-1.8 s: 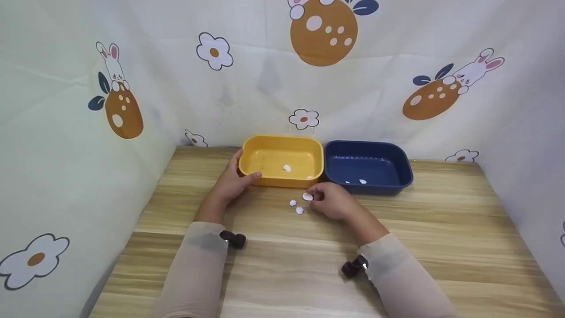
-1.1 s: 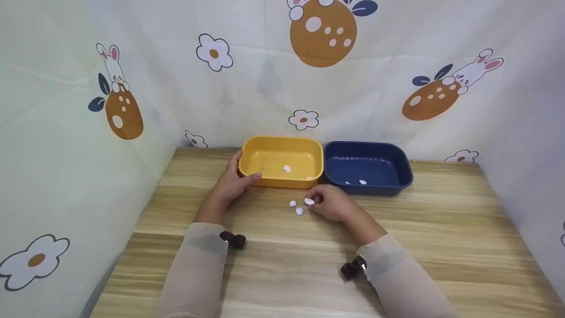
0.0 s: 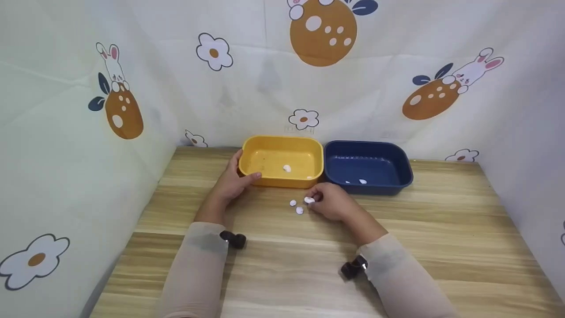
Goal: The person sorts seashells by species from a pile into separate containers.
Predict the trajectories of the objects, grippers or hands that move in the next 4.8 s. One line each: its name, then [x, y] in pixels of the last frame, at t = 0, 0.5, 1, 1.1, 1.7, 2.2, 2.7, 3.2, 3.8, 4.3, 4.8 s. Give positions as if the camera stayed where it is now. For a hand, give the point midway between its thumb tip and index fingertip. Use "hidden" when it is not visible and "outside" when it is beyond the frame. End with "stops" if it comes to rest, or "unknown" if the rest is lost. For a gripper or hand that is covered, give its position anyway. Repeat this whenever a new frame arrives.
larger white seashell: [309, 200] [306, 197] [304, 186] [303, 181] [298, 165] hidden hidden hidden hidden hidden hidden
right hand: [305, 206] [303, 202] [301, 191] [299, 186] [294, 170] [294, 166] [299, 178] [298, 194] [296, 210] [295, 215] [296, 214]

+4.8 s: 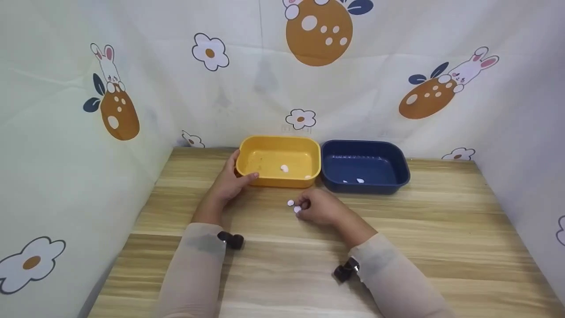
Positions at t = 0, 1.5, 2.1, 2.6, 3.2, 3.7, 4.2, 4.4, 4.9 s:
small white seashell: [298, 209] [358, 164] [361, 162] hidden hidden hidden hidden hidden hidden
right hand: [294, 214] [354, 168] [358, 165] [346, 167] [302, 177] [287, 186] [285, 195] [287, 198] [287, 207]

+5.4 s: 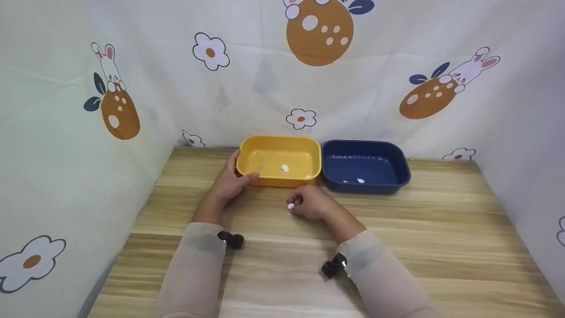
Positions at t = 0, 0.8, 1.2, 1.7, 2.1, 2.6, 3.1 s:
small white seashell: [291, 206] [289, 201] [296, 192] [320, 177] [341, 170] [358, 167] hidden
right hand: [287, 211] [286, 207] [292, 198] [315, 181] [337, 174] [353, 172] [355, 170]

